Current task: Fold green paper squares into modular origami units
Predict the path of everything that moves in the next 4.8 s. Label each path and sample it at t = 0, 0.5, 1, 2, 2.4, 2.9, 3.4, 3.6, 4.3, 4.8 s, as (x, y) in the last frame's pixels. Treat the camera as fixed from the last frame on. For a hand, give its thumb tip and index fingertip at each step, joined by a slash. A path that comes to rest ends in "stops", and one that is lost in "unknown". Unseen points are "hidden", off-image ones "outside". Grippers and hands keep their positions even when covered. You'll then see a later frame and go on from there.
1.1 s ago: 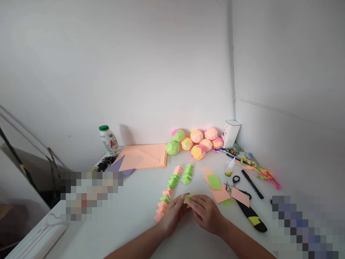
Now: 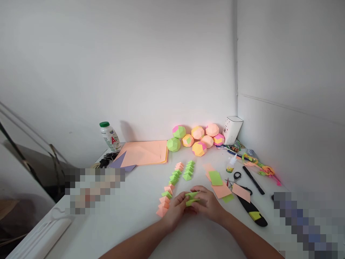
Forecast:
green paper square: (191, 198) (193, 198) (192, 198) (193, 197) (192, 196) (192, 196) (192, 196) (193, 197) (191, 195) (196, 192)
left hand: (191, 195)/(194, 198) (193, 198)/(195, 201) (194, 197)/(193, 203) (193, 197)/(192, 204) (193, 196)/(192, 204) (194, 197)/(193, 205) (195, 199)/(193, 207) (195, 200)/(193, 206) (194, 197)/(192, 202) (189, 194)/(187, 203)
right hand: (192, 203)/(192, 205) (194, 198)/(195, 194) (194, 195)/(199, 202) (194, 197)/(198, 202) (194, 196)/(198, 202) (194, 196)/(198, 201) (193, 202)/(197, 205) (194, 204)/(195, 206) (199, 194)/(200, 195) (196, 196)/(200, 202)

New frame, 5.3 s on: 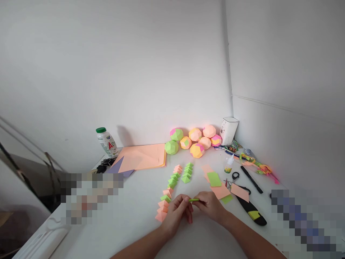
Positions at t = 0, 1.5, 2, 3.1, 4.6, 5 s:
left hand: (188, 196)/(189, 204) (189, 195)/(191, 201) (190, 197)/(192, 205) (192, 200)/(192, 205) (195, 201)/(191, 209) (194, 202)/(190, 209)
right hand: (192, 200)/(196, 210) (195, 206)/(193, 200) (193, 202)/(194, 207) (194, 197)/(194, 195) (195, 205)/(198, 206) (196, 207)/(198, 207)

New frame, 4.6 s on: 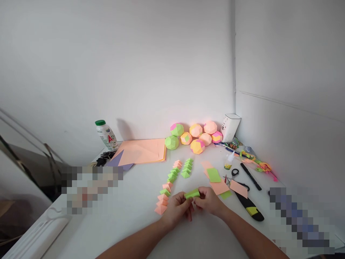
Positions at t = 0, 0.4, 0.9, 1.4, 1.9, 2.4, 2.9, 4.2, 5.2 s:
left hand: (194, 196)/(190, 203) (193, 197)/(190, 204) (192, 195)/(189, 201) (191, 195)/(187, 201) (192, 196)/(185, 196) (190, 194)/(187, 190) (191, 192)/(191, 197) (189, 190)/(185, 200) (192, 194)/(191, 201)
right hand: (194, 200)/(197, 201) (196, 201)/(197, 202) (201, 191)/(201, 192) (198, 196)/(201, 198) (193, 196)/(194, 195) (194, 198)/(195, 189) (194, 197)/(194, 191) (192, 202)/(192, 203) (193, 194)/(194, 188)

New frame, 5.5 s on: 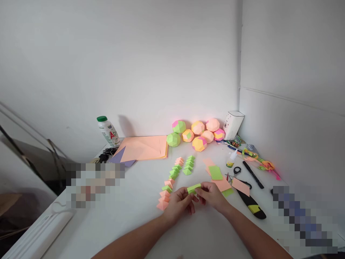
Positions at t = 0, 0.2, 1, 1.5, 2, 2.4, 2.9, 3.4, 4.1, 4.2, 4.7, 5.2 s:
green paper square: (194, 189) (194, 188) (193, 190) (194, 190) (194, 191) (192, 188) (196, 189) (194, 189) (195, 190) (195, 188) (196, 196) (195, 196)
left hand: (194, 192)/(193, 198) (194, 192)/(192, 198) (195, 192)/(191, 200) (195, 192)/(192, 200) (195, 193)/(192, 202) (193, 189)/(191, 198) (194, 194)/(189, 198) (193, 190)/(184, 191) (193, 191)/(195, 190) (194, 192)/(195, 193) (192, 191)/(190, 195) (193, 196)/(196, 188)
right hand: (195, 188)/(199, 195) (195, 188)/(200, 196) (195, 188)/(200, 197) (194, 196)/(197, 198) (198, 199)/(198, 198) (201, 189)/(202, 188) (199, 195)/(200, 196) (199, 195)/(201, 196) (199, 189)/(197, 190) (198, 189)/(199, 192) (196, 192)/(198, 196) (196, 195)/(201, 199)

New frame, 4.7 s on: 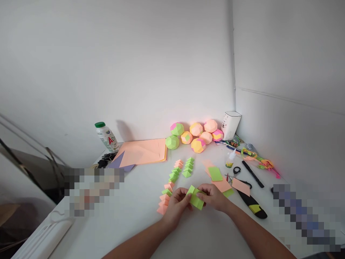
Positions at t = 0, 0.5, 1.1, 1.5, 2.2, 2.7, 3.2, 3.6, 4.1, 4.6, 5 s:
left hand: (192, 193)/(190, 197) (192, 198)/(196, 190) (193, 198)/(198, 191) (194, 197)/(200, 194) (194, 197)/(199, 204) (195, 198)/(195, 209) (193, 195)/(191, 205) (194, 197)/(193, 199) (193, 195)/(193, 197) (194, 195)/(192, 197) (193, 195)/(190, 201)

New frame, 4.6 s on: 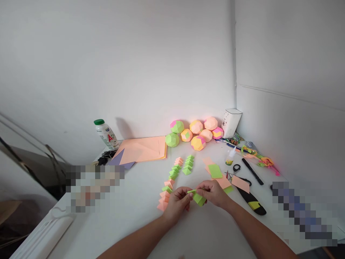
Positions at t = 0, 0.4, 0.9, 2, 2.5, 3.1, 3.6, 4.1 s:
left hand: (193, 192)/(192, 194) (193, 192)/(190, 197) (194, 193)/(191, 197) (193, 193)/(190, 199) (189, 190)/(189, 195) (195, 198)/(190, 203) (190, 194)/(186, 199) (190, 189)/(187, 195)
right hand: (196, 190)/(196, 194) (197, 190)/(197, 195) (197, 191)/(198, 196) (195, 192)/(196, 197) (198, 188)/(199, 193) (196, 198)/(197, 200) (199, 189)/(200, 190) (197, 191)/(198, 195)

